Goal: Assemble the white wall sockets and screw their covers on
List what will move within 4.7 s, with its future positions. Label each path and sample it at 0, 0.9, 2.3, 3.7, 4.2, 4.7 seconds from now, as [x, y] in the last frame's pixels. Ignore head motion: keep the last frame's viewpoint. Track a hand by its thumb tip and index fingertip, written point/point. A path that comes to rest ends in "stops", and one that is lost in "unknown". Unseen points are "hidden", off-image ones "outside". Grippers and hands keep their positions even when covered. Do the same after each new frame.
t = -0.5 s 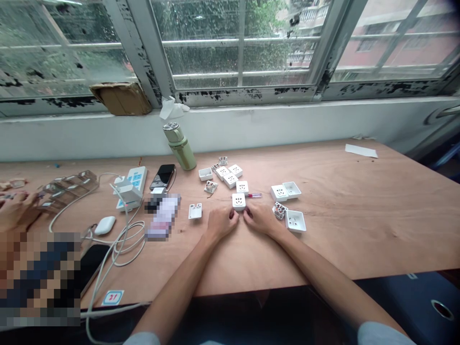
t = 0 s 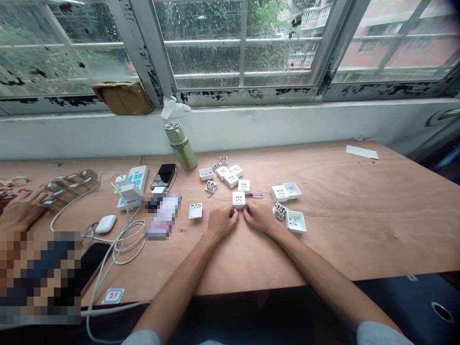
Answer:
socket base with metal terminals: [195, 210] hidden [208, 202] [223, 202] stops
left hand: [235, 210]/[233, 216] [204, 207]/[203, 196] [211, 199]/[211, 196] [224, 207]/[222, 197] [221, 205]/[220, 207] [224, 212]/[223, 215]
right hand: [246, 210]/[248, 212] [246, 208]/[248, 211] [246, 209]/[247, 211] [241, 213]/[235, 202] [241, 212]/[243, 215] [241, 212]/[244, 215]

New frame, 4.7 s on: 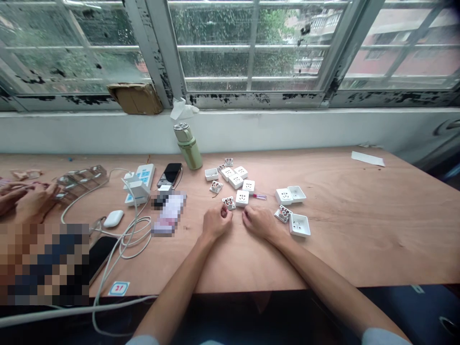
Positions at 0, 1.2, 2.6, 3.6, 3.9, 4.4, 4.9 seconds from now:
white socket cover: [211, 173] [216, 169] [225, 197] [229, 197] stops
left hand: [228, 212]/[227, 214] [224, 174]/[220, 174] [232, 201]/[223, 199] [232, 206]/[230, 191] [233, 206]/[230, 193] [230, 202]/[229, 196] [232, 202]/[230, 197]
right hand: [245, 213]/[248, 216] [234, 214]/[235, 215] [235, 210]/[234, 207] [237, 209]/[237, 207] [238, 207]/[236, 205] stops

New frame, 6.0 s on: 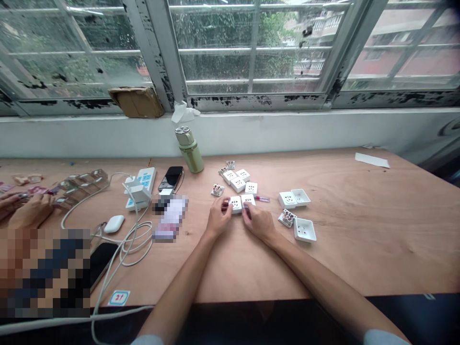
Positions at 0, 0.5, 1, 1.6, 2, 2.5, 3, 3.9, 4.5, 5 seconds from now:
left hand: [232, 204]/[232, 200] [226, 204]/[228, 204] [227, 214]/[228, 214] [222, 205]/[223, 205] [219, 199]/[218, 199] [223, 197]/[223, 197] [230, 203]/[233, 204] [234, 204]/[235, 205] [236, 208]/[237, 207] [238, 210]/[237, 208]
right hand: [245, 210]/[244, 204] [245, 213]/[246, 214] [244, 213]/[246, 214] [245, 213]/[246, 215] [245, 213]/[246, 215] [245, 212]/[246, 215] [245, 212]/[245, 214] [244, 213]/[246, 214] [244, 213]/[245, 215] [247, 205]/[250, 200]

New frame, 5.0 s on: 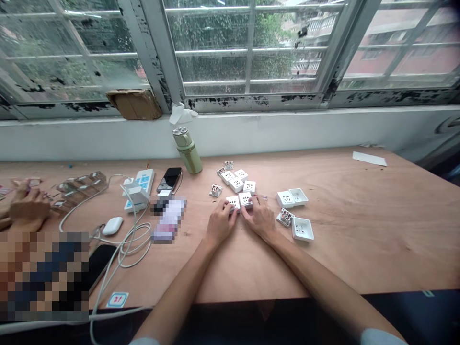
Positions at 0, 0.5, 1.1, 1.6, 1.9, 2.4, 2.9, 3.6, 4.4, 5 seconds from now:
white socket cover: [233, 203] [230, 209] [241, 208] [242, 201] stops
assembled white wall socket: [245, 199] [241, 197] [229, 195] stops
left hand: [236, 210]/[235, 208] [234, 216]/[232, 214] [243, 217]/[245, 215] [243, 209]/[246, 204] [238, 212]/[237, 210] [237, 212]/[236, 215] stops
right hand: [245, 206]/[249, 200] [248, 207]/[242, 201] [251, 205]/[245, 199] [253, 205]/[247, 199] [253, 206]/[253, 207] [251, 207]/[252, 209] [252, 207]/[253, 209] [251, 207]/[253, 209] [259, 202]/[256, 195] [258, 196]/[259, 187]

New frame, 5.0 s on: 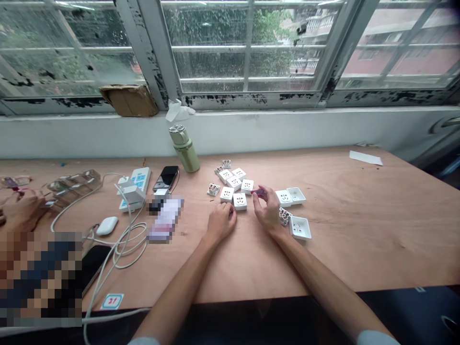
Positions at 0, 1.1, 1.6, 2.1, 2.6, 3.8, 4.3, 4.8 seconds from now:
small red and clear screwdriver: [258, 193] [257, 194] [245, 186] [241, 189] stops
left hand: [234, 211]/[234, 214] [234, 211]/[233, 214] [234, 211]/[234, 215] [233, 211]/[233, 215] [234, 211]/[233, 215] [235, 212]/[237, 201] stops
right hand: [256, 195]/[257, 186] [256, 196]/[259, 180] [245, 187]/[235, 175] [247, 185]/[239, 186] [244, 186]/[239, 188] [241, 188]/[242, 192] [244, 190]/[240, 192] [240, 190]/[239, 191]

